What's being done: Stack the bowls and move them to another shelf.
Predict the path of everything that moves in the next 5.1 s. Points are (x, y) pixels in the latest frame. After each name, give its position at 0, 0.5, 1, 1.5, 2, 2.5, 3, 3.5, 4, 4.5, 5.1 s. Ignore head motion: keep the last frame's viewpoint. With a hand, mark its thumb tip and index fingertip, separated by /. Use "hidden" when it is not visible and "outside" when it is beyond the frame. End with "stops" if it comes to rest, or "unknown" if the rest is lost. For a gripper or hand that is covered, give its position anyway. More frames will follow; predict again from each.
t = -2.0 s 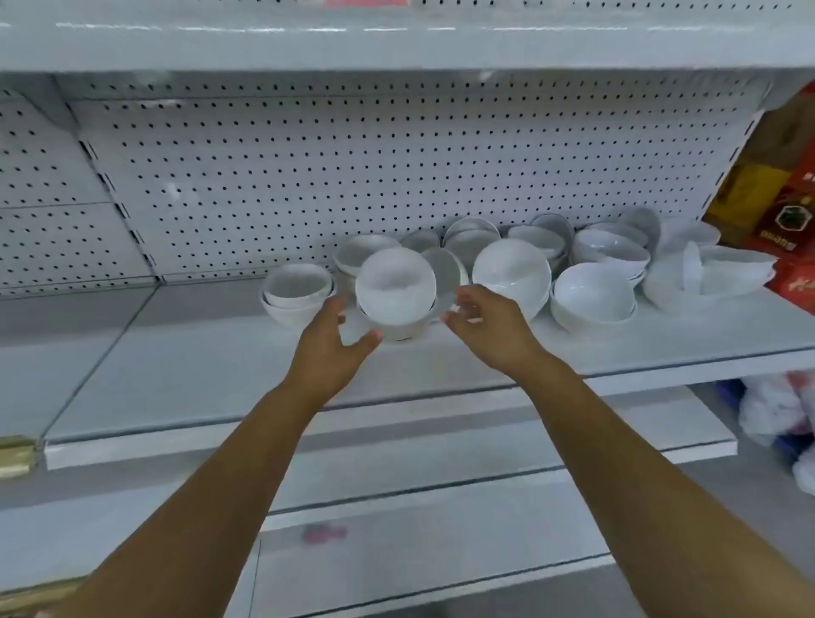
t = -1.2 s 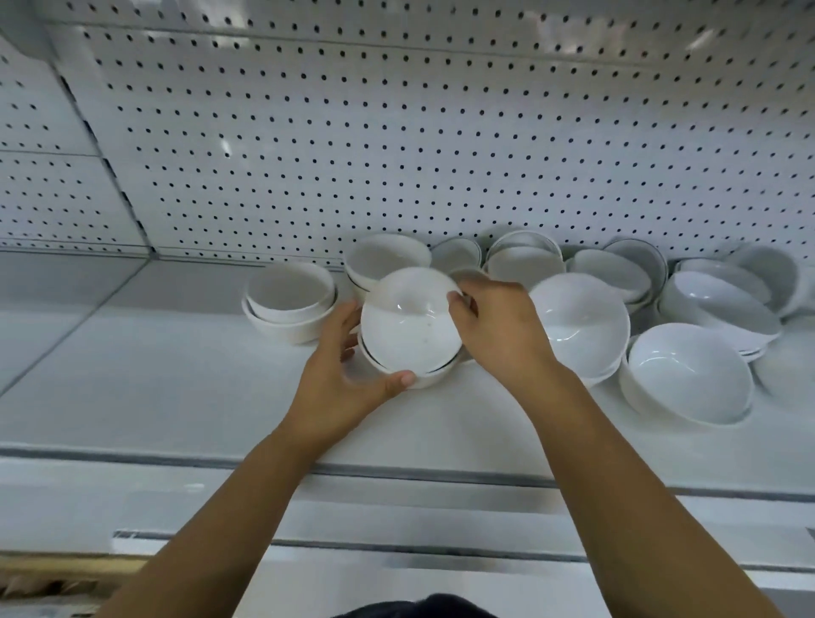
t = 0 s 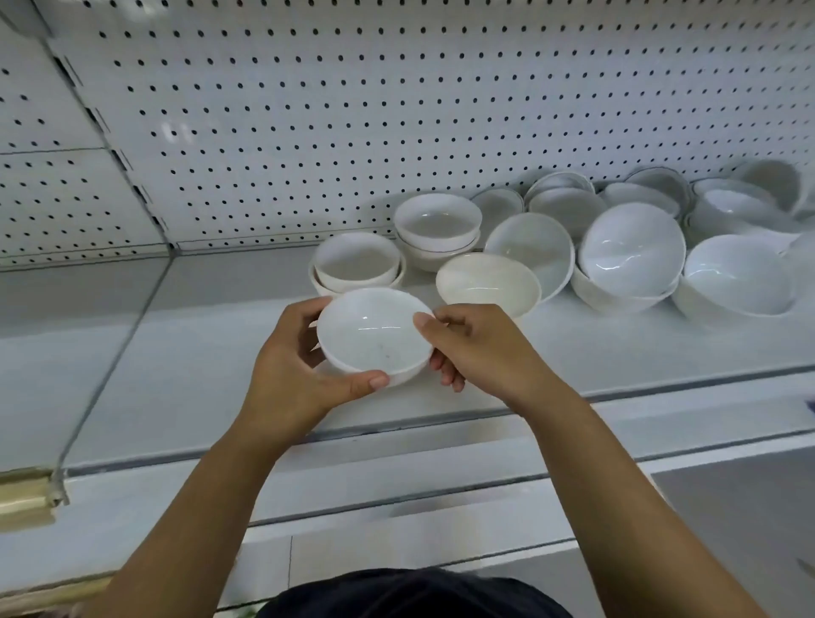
small white bowl: (374, 335) (389, 337) (388, 337) (387, 337) (385, 340) (384, 345) (380, 369) stops
small white bowl: (530, 255) (530, 255) (525, 250) (523, 242) (543, 191) (429, 255) (396, 317) (392, 323) stops
left hand: (394, 384)/(345, 304) (394, 394)/(362, 306) (391, 397)/(361, 305) (392, 393)/(362, 304) (391, 396)/(357, 307) (392, 392)/(360, 305) (391, 388)/(355, 302) stops
right hand: (422, 315)/(420, 342) (533, 243)/(545, 239) (519, 217)/(537, 225) (541, 193)/(552, 214) (602, 148)/(603, 190) (473, 219)/(471, 248) (432, 270)/(428, 280) (438, 286)/(432, 303) (438, 234)/(483, 199) (397, 246)/(458, 165) (407, 231)/(461, 178)

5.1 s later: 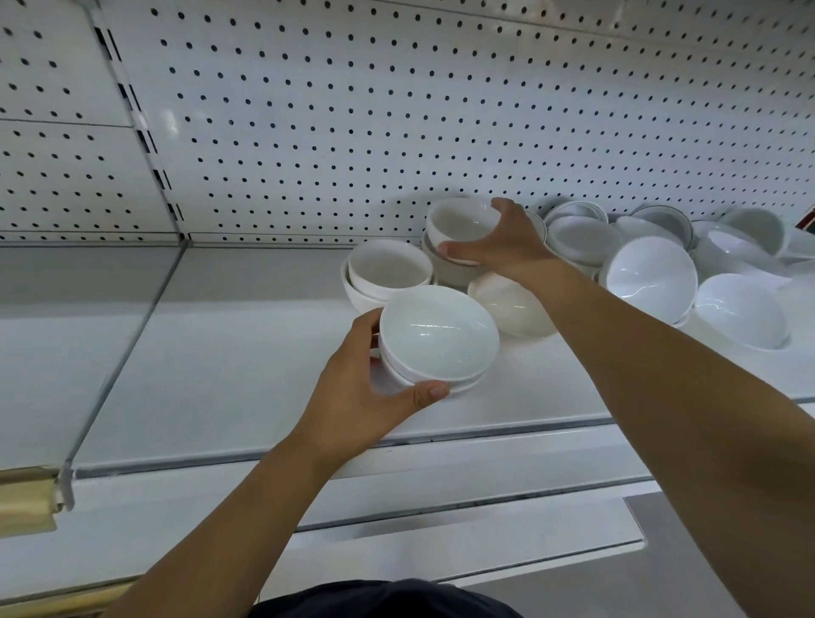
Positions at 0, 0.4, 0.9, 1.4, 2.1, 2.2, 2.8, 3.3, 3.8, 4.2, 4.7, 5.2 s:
small white bowl: (434, 376) (433, 378) (424, 384) (415, 382) (433, 383) (437, 380) (432, 378) (431, 377) (432, 375) (430, 385) (428, 394) (429, 394)
small white bowl: (438, 335) (439, 335) (427, 366) (420, 367) (435, 369) (440, 367) (435, 365) (434, 364) (435, 362) (434, 368) (431, 377) (432, 378)
small white bowl: (463, 227) (467, 232) (458, 356) (441, 379) (478, 368) (489, 364) (488, 331) (485, 330) (488, 330) (479, 342) (463, 399) (465, 400)
small white bowl: (651, 279) (651, 279) (651, 279) (651, 279) (651, 279) (651, 279) (659, 270) (645, 263) (633, 232) (511, 247) (452, 299) (452, 307)
left hand: (445, 389)/(402, 308) (447, 391)/(405, 310) (442, 394)/(404, 311) (435, 379)/(401, 309) (453, 361)/(400, 287) (470, 356)/(403, 280) (473, 365)/(401, 277) (468, 362)/(401, 276) (464, 363)/(403, 276) (459, 364)/(399, 279) (429, 329)/(397, 276) (402, 314)/(401, 281)
right hand: (442, 244)/(493, 199) (449, 254)/(488, 192) (436, 364)/(470, 243) (436, 380)/(458, 258) (524, 328)/(558, 264) (554, 310)/(594, 268) (596, 258)/(602, 280) (630, 263)/(626, 294) (659, 236)/(646, 253) (557, 258)/(553, 270) (480, 324)/(481, 332) (484, 340)/(490, 304)

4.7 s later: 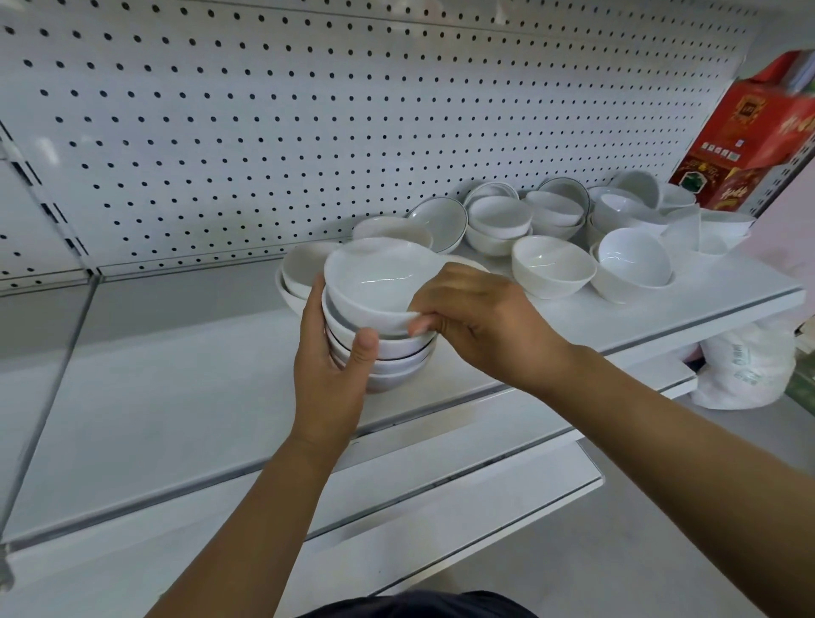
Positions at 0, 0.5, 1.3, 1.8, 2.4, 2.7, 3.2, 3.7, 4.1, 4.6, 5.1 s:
small white bowl: (381, 378) (382, 379) (377, 374) (502, 392) outside outside outside outside outside outside outside
small white bowl: (381, 362) (382, 364) (381, 360) (508, 376) outside outside outside outside outside outside outside
small white bowl: (379, 340) (381, 345) (385, 342) (515, 355) outside outside outside outside outside outside outside
small white bowl: (383, 283) (385, 290) (389, 289) (540, 296) outside outside outside outside outside outside outside
left hand: (369, 316)/(332, 274) (342, 308)/(337, 279) (339, 272)/(357, 267) (485, 290)/(474, 274) outside outside outside outside outside outside outside
right hand: (416, 304)/(419, 312) (423, 318)/(423, 285) (371, 363)/(420, 288) (497, 401)/(531, 296) outside outside outside outside outside outside outside

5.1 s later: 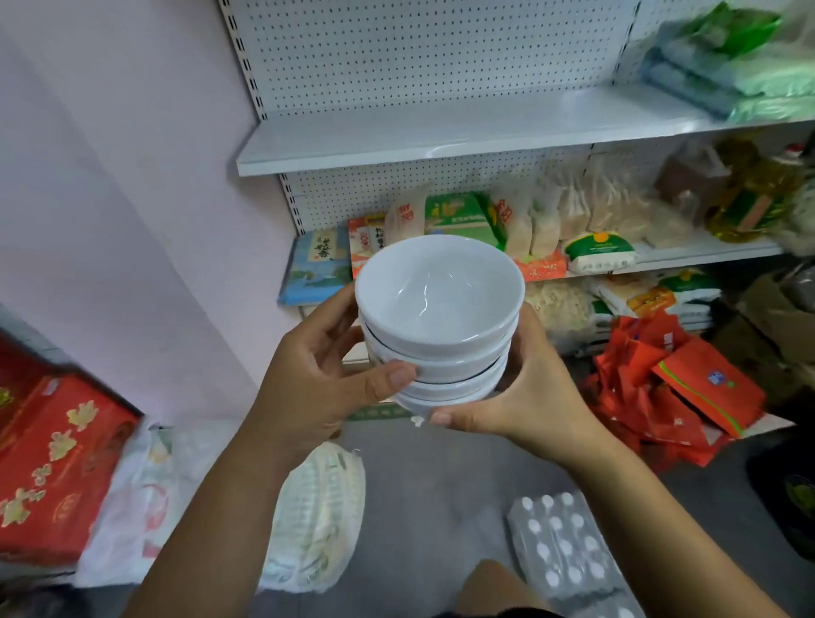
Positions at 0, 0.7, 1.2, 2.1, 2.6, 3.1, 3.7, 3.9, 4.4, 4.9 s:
small white bowl: (439, 401) (438, 193) (374, 158) (305, 135) (297, 132) (286, 114) (284, 116) (284, 116) (284, 116) hidden
small white bowl: (439, 385) (437, 177) (371, 144) (302, 125) (294, 121) (284, 104) (281, 103) (281, 103) (281, 103) hidden
small white bowl: (439, 364) (436, 159) (368, 128) (298, 113) (291, 110) (282, 94) (278, 92) (278, 92) (278, 92) hidden
small white bowl: (439, 294) (431, 126) (360, 103) (294, 95) (287, 94) (279, 81) (274, 79) (274, 79) (274, 79) hidden
left hand: (415, 373)/(383, 279) (426, 150)/(399, 131) (354, 125)/(337, 110) (286, 114)/(281, 99) (271, 132)/(260, 136) (269, 136)/(259, 142) (272, 134)/(259, 141) (274, 134)/(261, 140) (309, 149)/(294, 143) (395, 261)/(381, 256)
right hand: (439, 417)/(476, 302) (437, 194)/(450, 138) (372, 155)/(378, 116) (301, 136)/(305, 103) (291, 129)/(302, 102) (277, 113)/(296, 92) (281, 121)/(304, 99) (297, 126)/(312, 106) (359, 149)/(365, 134) (439, 243)/(437, 231)

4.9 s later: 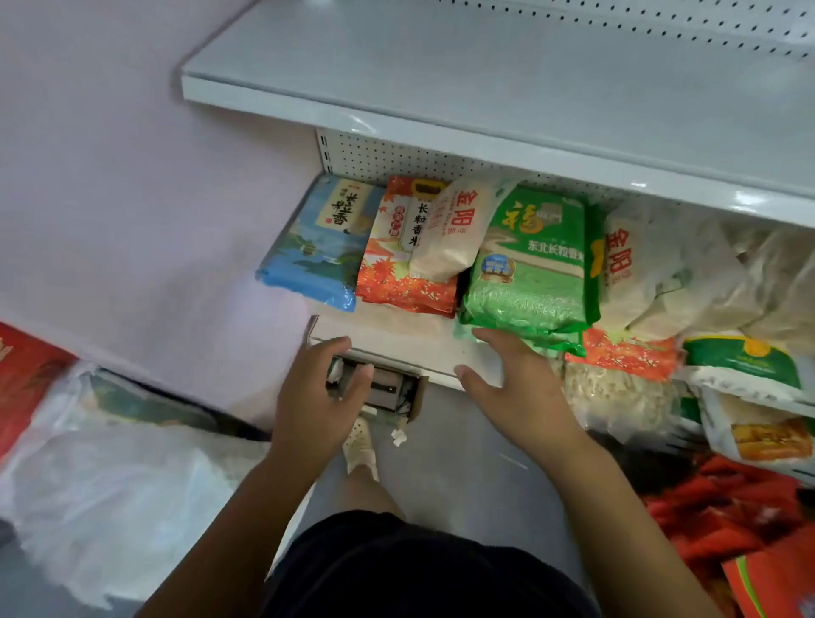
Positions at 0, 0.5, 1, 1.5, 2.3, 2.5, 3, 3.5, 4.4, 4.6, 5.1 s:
left hand: (368, 372)/(352, 345) (223, 587)/(196, 560) outside unknown
right hand: (460, 369)/(471, 331) (291, 531)/(290, 476) outside unknown

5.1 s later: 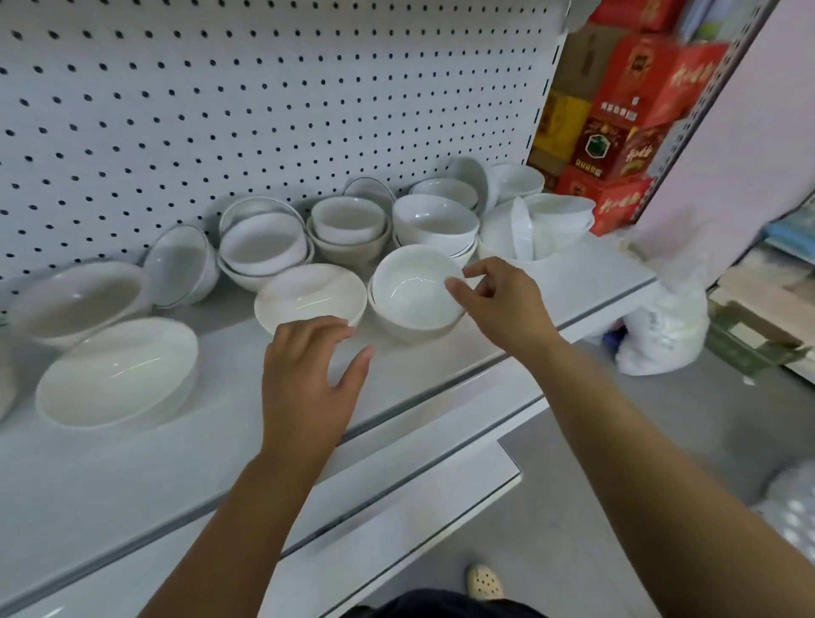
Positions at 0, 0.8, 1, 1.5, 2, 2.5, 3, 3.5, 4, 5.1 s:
small white bowl: (418, 288) (419, 288) (421, 273) (413, 295) (398, 330) (519, 293) (538, 297) (526, 302) (525, 301) (525, 321)
small white bowl: (512, 231) (512, 231) (512, 231) (512, 231) (512, 231) (512, 231) (508, 227) (505, 233) (526, 220) (512, 291)
left hand: (364, 350)/(346, 335) (430, 343)/(382, 302) (431, 343)/(383, 301) (442, 358)/(354, 311) (456, 370)/(349, 296) (565, 335)/(473, 262) (581, 323)/(505, 272) (565, 331)/(493, 275) (559, 331)/(497, 271) (553, 324)/(500, 270)
right hand: (450, 278)/(463, 275) (451, 260)/(470, 273) (456, 247)/(476, 264) (450, 266)/(466, 285) (428, 288)/(448, 312) (549, 215)/(542, 232) (501, 218)/(519, 244) (514, 218)/(532, 242) (566, 212)/(554, 226) (558, 302)/(542, 297)

